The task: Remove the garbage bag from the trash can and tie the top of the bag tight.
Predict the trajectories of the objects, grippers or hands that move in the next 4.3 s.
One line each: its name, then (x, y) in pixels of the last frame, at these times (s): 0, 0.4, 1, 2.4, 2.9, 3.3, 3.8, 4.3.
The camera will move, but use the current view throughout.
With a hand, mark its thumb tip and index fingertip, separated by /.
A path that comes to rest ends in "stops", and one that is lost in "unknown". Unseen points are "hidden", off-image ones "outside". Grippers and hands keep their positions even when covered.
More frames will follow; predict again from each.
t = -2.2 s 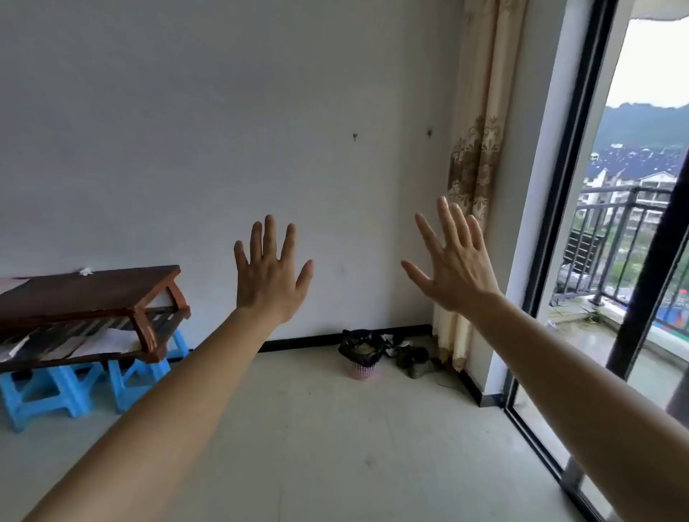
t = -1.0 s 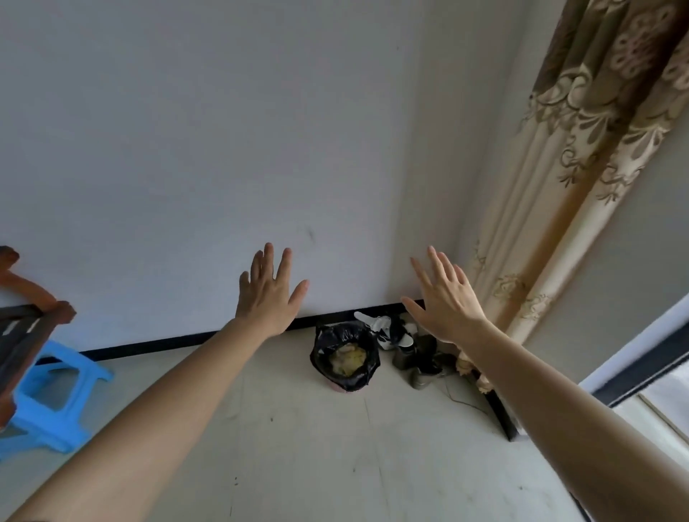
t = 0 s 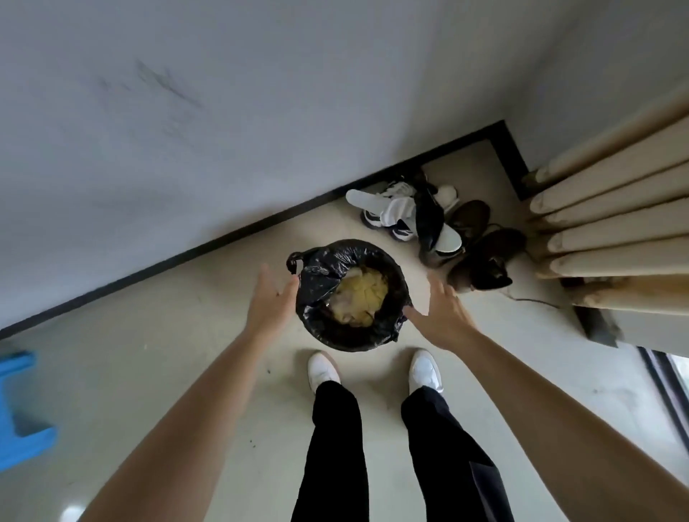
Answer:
black garbage bag: (352, 295) (352, 295) (330, 287) (330, 295) (287, 327) (184, 444) outside outside
left hand: (293, 279)/(270, 272) (299, 270)/(280, 276) (268, 291)/(271, 306) (303, 295)/(304, 303) (181, 340)/(189, 343) (36, 501)/(62, 513) outside outside
right hand: (404, 307)/(430, 274) (379, 313)/(388, 318) (382, 287)/(391, 303) (376, 303)/(373, 304) (351, 276)/(345, 268) (215, 335)/(219, 322) outside (23, 505)/(52, 484)

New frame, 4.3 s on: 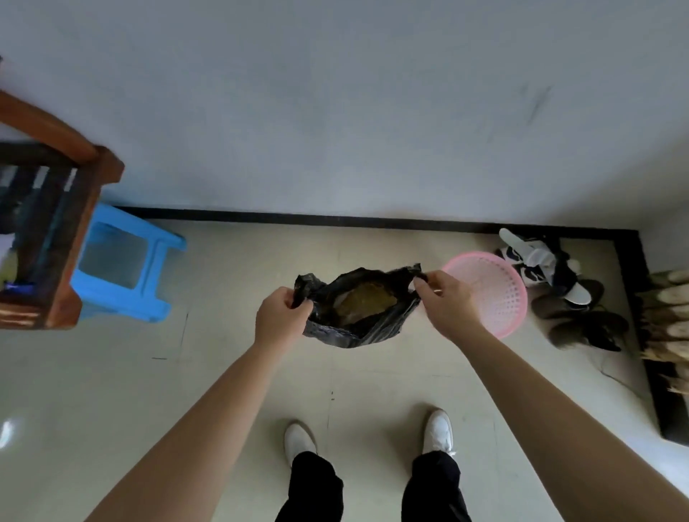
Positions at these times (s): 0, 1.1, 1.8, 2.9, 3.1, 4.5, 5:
black garbage bag: (358, 307) (367, 320) (359, 321) (353, 327) stops
left hand: (306, 304)/(300, 310) (357, 321)/(342, 303) (331, 279)/(333, 284) (327, 291)/(328, 297) (343, 307)/(333, 305) (336, 294)/(341, 303) (354, 300)/(351, 311)
right hand: (418, 280)/(416, 281) (377, 334)/(397, 305) (361, 290)/(363, 290) (361, 313)/(361, 307) (369, 300)/(373, 305) (366, 309)/(361, 309) (363, 306)/(359, 302)

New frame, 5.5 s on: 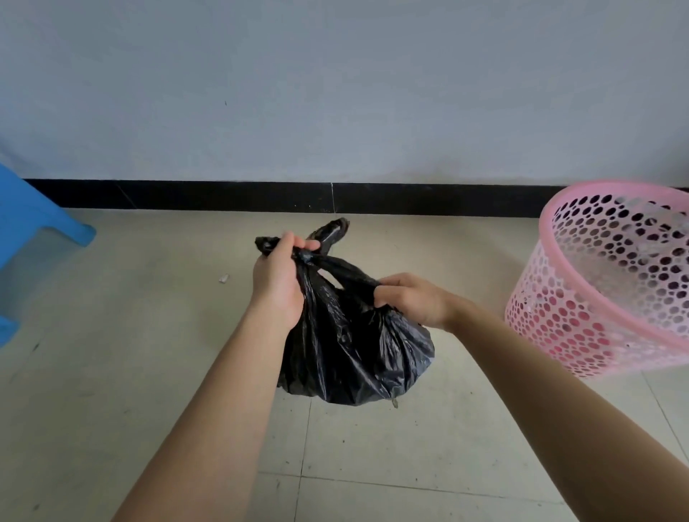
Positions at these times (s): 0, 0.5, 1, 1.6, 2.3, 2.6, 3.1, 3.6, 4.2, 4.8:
black garbage bag: (353, 339) (360, 336) (358, 340) (358, 342) (364, 336) (354, 320) (355, 358) (350, 362) (356, 355) (348, 344)
left hand: (292, 235)/(303, 248) (322, 232)/(324, 261) (253, 320)/(250, 332) (270, 249)/(298, 296) (306, 290)/(297, 303) (328, 257)/(326, 253) (323, 300)/(325, 300) (330, 283)/(348, 295) (322, 267)/(352, 274) (331, 277)/(326, 289)
right hand: (373, 300)/(369, 314) (386, 225)/(370, 242) (470, 279)/(461, 284) (395, 276)/(402, 282) (384, 268)/(383, 282) (381, 260)/(376, 270) (372, 292)/(381, 308) (349, 312)/(354, 315) (391, 228)/(383, 239) (399, 238)/(392, 252)

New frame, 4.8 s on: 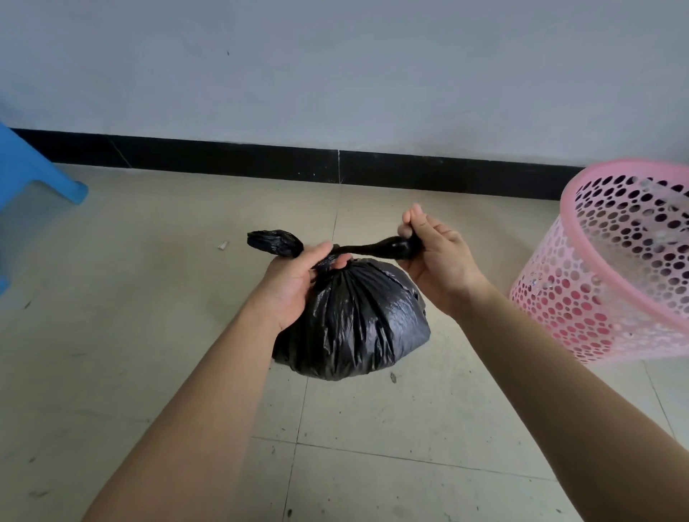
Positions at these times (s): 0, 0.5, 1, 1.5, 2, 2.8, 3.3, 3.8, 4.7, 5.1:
black garbage bag: (351, 316) (342, 315) (346, 335) (355, 337) (347, 335) (360, 310) (366, 309) (366, 304) (346, 290) (330, 362)
left hand: (337, 247)/(331, 259) (342, 268)/(304, 265) (358, 301)/(331, 278) (311, 264)/(298, 253) (319, 266)/(329, 252) (329, 279)/(329, 260) (345, 250)/(339, 245) (319, 259)/(312, 258) (312, 292)/(304, 293) (292, 365)/(294, 376)
right hand: (412, 208)/(403, 222) (369, 270)/(370, 291) (376, 298)/(353, 277) (364, 292)/(356, 285) (360, 297)/(362, 293) (376, 282)/(375, 280) (369, 248)/(373, 250) (404, 263)/(411, 263) (382, 286)/(396, 276) (373, 355)/(384, 347)

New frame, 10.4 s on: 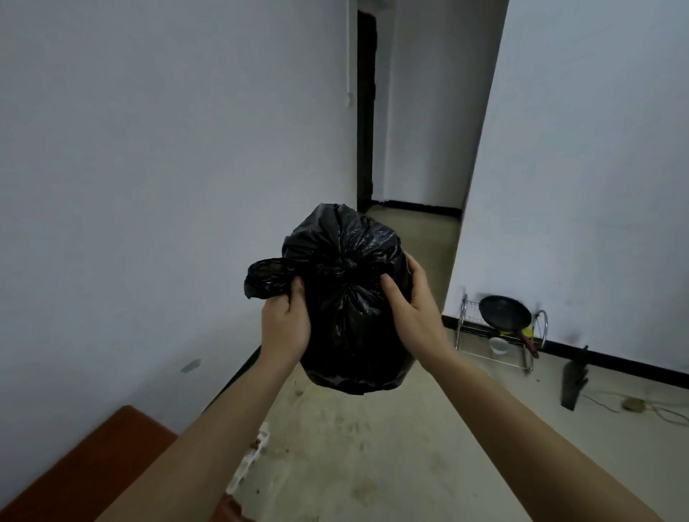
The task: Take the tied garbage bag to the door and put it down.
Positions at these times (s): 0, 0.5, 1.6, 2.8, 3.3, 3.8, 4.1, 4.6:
black garbage bag: (347, 298) (384, 196) (376, 129) (375, 170) (367, 218) (364, 232) (365, 217) (365, 217)
left hand: (296, 276)/(306, 305) (361, 187)/(367, 193) (366, 131)/(368, 133) (367, 171)/(367, 175) (359, 219)/(360, 223) (357, 232)/(357, 236) (358, 212)/(356, 214) (378, 129)/(376, 124)
right hand: (383, 271)/(397, 248) (404, 186)/(411, 182) (388, 128)/(385, 131) (382, 172)/(385, 175) (375, 220)/(375, 223) (371, 236)/(369, 237) (375, 215)/(377, 217) (392, 132)/(396, 127)

